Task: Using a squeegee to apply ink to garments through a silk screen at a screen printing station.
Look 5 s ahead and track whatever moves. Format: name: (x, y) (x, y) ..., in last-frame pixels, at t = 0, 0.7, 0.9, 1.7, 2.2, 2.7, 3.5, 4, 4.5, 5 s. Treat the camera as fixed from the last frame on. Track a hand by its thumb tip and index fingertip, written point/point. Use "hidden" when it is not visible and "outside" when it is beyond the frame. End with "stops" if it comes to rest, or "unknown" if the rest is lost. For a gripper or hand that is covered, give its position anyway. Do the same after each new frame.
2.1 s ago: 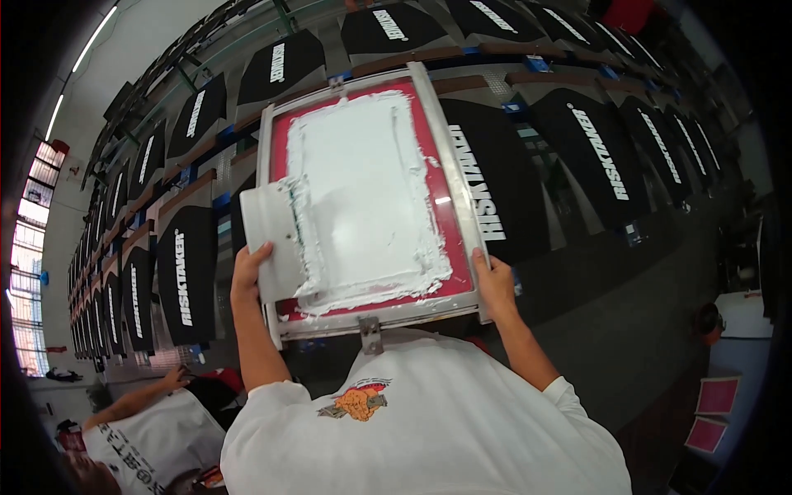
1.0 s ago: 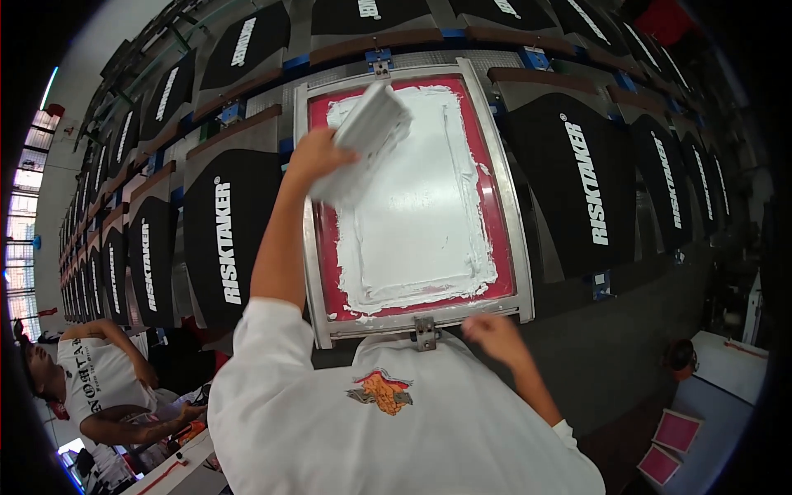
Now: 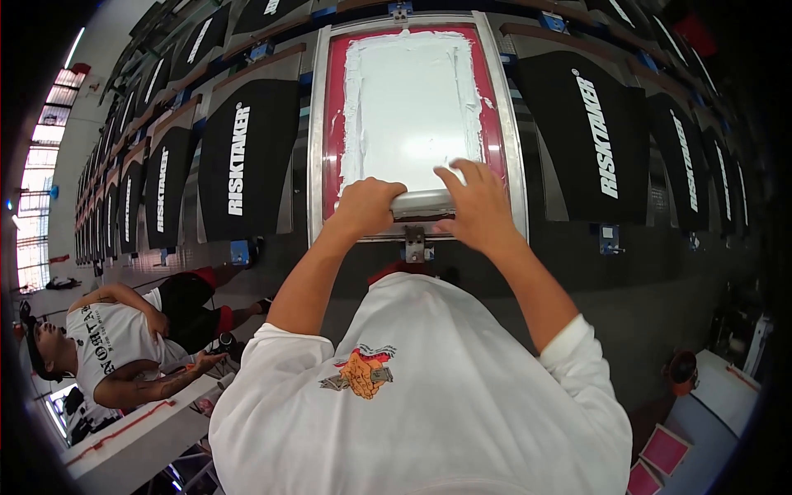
metal-framed red silk screen: (415, 124) (415, 124) (415, 124) (415, 124) (415, 124) (415, 124) (427, 126) (415, 128) (436, 129) (571, 142)
metal-handled squeegee: (408, 204) (411, 56) (407, 158) (418, 221) (410, 47) (419, 20) (424, 218) (349, 148) (333, 155) (519, 143)
left hand: (385, 209)/(401, 196) (375, 68)/(371, 60) (355, 163)/(360, 152) (359, 215)/(368, 202) (371, 54)/(371, 48) (404, 30)/(406, 15) (406, 219)/(420, 204) (350, 146)/(337, 144) (323, 150)/(322, 148) (519, 134)/(504, 134)
right hand: (441, 201)/(446, 180) (454, 58)/(452, 55) (465, 156)/(456, 146) (473, 213)/(460, 199) (452, 51)/(446, 42) (447, 252)/(448, 264) (412, 255)/(418, 254) (460, 239)/(463, 241) (540, 188)/(532, 200) (648, 208)/(639, 218)

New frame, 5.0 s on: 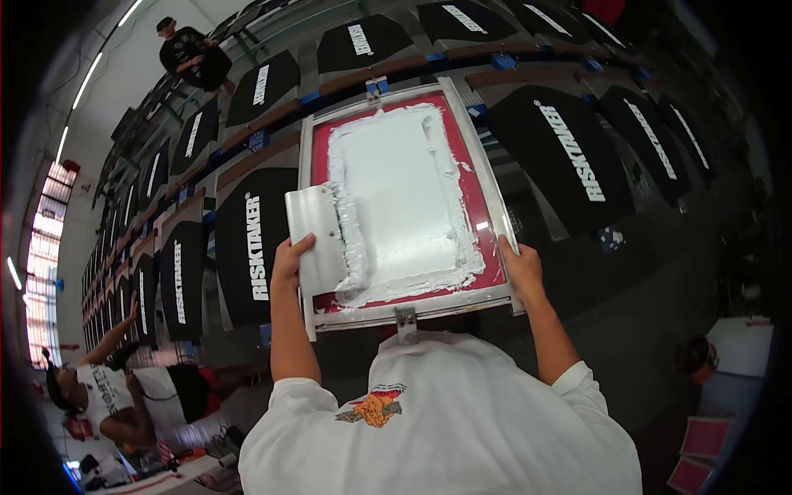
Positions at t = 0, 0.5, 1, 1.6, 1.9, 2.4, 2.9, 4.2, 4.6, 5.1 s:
metal-framed red silk screen: (402, 204) (409, 191) (405, 189) (408, 191) (407, 187) (412, 195) (413, 193) stops
metal-handled squeegee: (322, 239) (349, 227) (344, 216) (348, 218) (341, 185) (392, 128) (415, 217) (424, 270) (395, 140) (427, 265)
left hand: (311, 235)/(312, 235) (341, 223)/(340, 225) (340, 214)/(336, 214) (344, 214)/(340, 215) (344, 188)/(335, 184) (384, 132)/(390, 121) (389, 226)/(406, 211) (371, 279)/(375, 263) (369, 160)/(365, 146) (383, 282)/(386, 266)
right hand: (499, 239)/(500, 252) (508, 215)/(514, 226) (454, 309)/(455, 311) (438, 311)/(439, 317) (439, 318)/(444, 321) (447, 331)/(446, 329) (438, 316)/(444, 316) (470, 252)/(459, 242) (437, 135)/(430, 131) (468, 244)/(460, 243)

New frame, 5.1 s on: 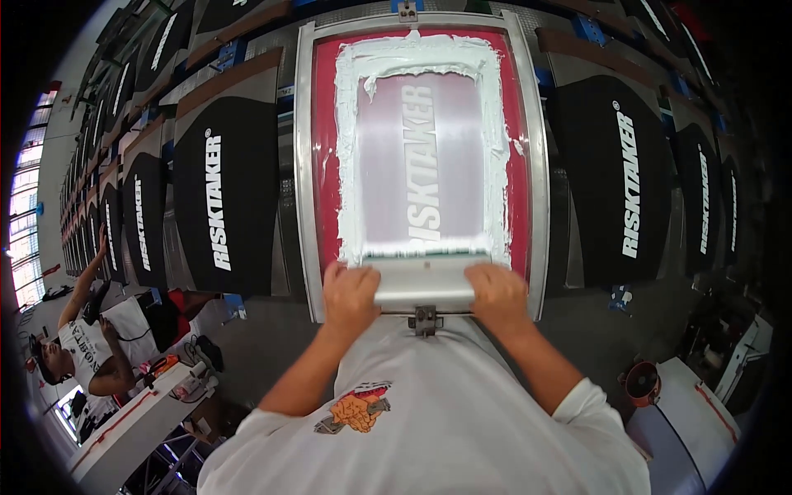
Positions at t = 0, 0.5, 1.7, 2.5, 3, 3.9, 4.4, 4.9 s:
metal-framed red silk screen: (422, 161) (422, 161) (428, 158) (426, 162) (555, 168) (587, 168) (588, 167) (581, 166)
metal-handled squeegee: (424, 282) (430, 49) (425, 291) (336, 204) (458, 194) (547, 190) (562, 183) (568, 190)
left hand: (369, 283)/(375, 271) (387, 58)/(388, 44) (410, 293)/(424, 280) (323, 203)/(322, 198) (462, 200)/(447, 188) (552, 193)/(535, 182) (570, 189)/(548, 175) (572, 192)/(555, 181)
right hand: (480, 269)/(471, 267) (475, 68)/(471, 43) (414, 309)/(419, 308) (546, 243)/(533, 247) (630, 258)/(616, 259) (653, 237)/(642, 242) (591, 307)/(586, 306) (580, 299)/(577, 303)

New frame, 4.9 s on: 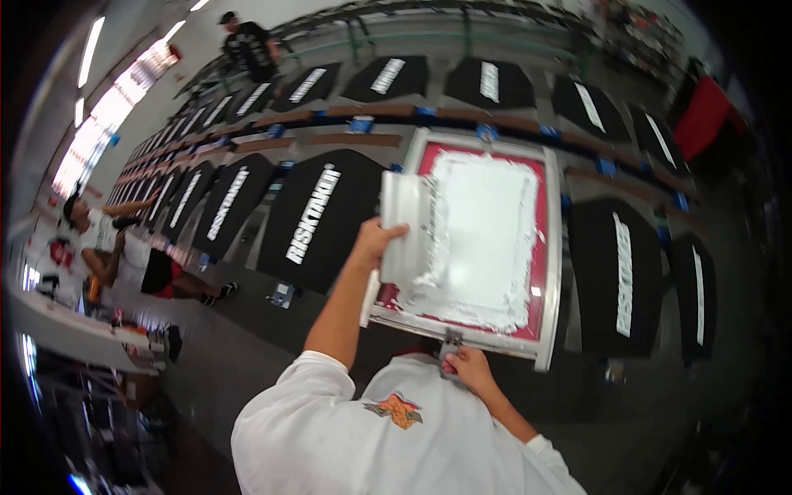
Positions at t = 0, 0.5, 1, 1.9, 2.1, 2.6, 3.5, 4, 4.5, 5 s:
metal-handled squeegee: (410, 230) (464, 171) (474, 209) (403, 231) (412, 224) (459, 146) (472, 196) (474, 190) (399, 238) (419, 244)
left hand: (407, 228)/(403, 225) (451, 181)/(453, 159) (464, 208)/(477, 201) (405, 236)/(397, 224) (411, 234)/(406, 220) (444, 169)/(442, 153) (458, 198)/(472, 191) (456, 202)/(462, 186) (399, 239)/(388, 229) (418, 253)/(406, 238)

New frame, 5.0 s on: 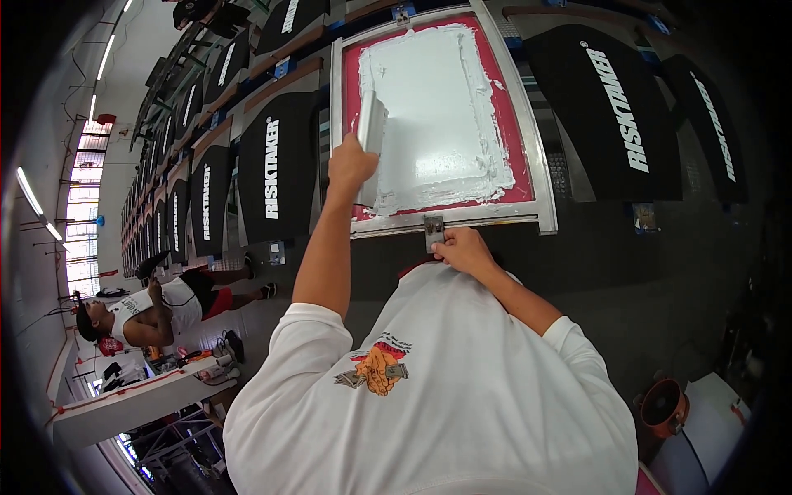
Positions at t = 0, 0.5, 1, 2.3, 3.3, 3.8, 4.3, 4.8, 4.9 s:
metal-handled squeegee: (369, 146) (333, 83) (365, 80) (450, 50) (430, 92) (443, 136) (408, 55) (429, 134) (429, 157)
left hand: (370, 155)/(354, 147) (334, 86)/(324, 81) (370, 78)/(360, 76) (437, 39)/(453, 40) (415, 78)/(434, 78) (430, 125)/(447, 123) (387, 66)/(393, 53) (397, 142)/(413, 128) (393, 167)/(412, 152)
right hand: (436, 247)/(440, 250) (437, 250)/(440, 252) (439, 257)/(444, 256) (440, 265)/(448, 265) (437, 258)/(451, 261) (437, 256)/(448, 257) (443, 261)/(451, 263) (445, 251)/(453, 253) (444, 249)/(453, 250)

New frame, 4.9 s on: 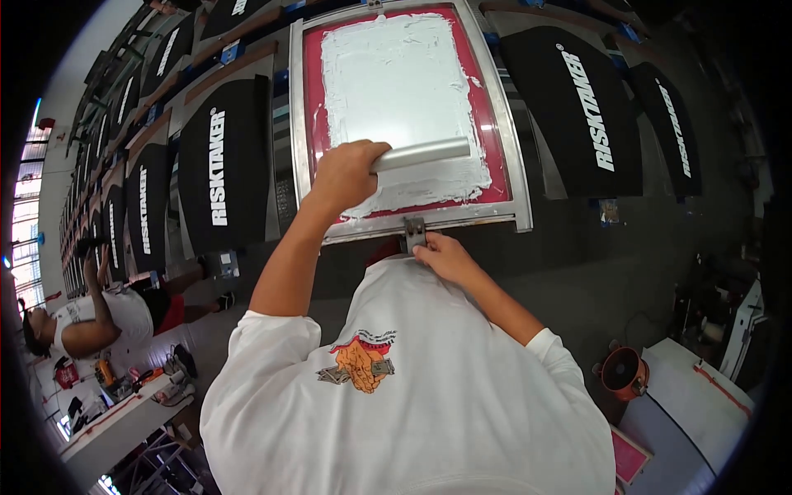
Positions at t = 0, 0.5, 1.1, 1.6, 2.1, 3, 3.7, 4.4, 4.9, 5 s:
metal-framed red silk screen: (403, 114) (395, 111) (395, 111) (395, 111) (395, 111) (395, 111) (398, 116) (391, 115) (413, 114) (436, 107)
metal-handled squeegee: (406, 157) (407, 192) (385, 51) (393, 94) (409, 215) (370, 9) (388, 115) (319, 140) (331, 147) (355, 135)
left hand: (366, 168)/(386, 151) (360, 204)/(368, 191) (346, 68)/(343, 61) (350, 106)/(354, 103) (356, 216)/(362, 209) (363, 22)/(362, 8) (380, 129)/(387, 112) (318, 140)/(308, 140) (322, 149)/(317, 149) (348, 138)/(341, 138)
right hand: (416, 251)/(422, 250) (449, 184)/(448, 180) (424, 57)/(423, 50) (439, 89)/(432, 86) (461, 198)/(447, 189) (437, 176)/(440, 181) (407, 253)/(413, 252) (464, 210)/(468, 212) (540, 177)/(530, 188) (562, 179)/(551, 189)

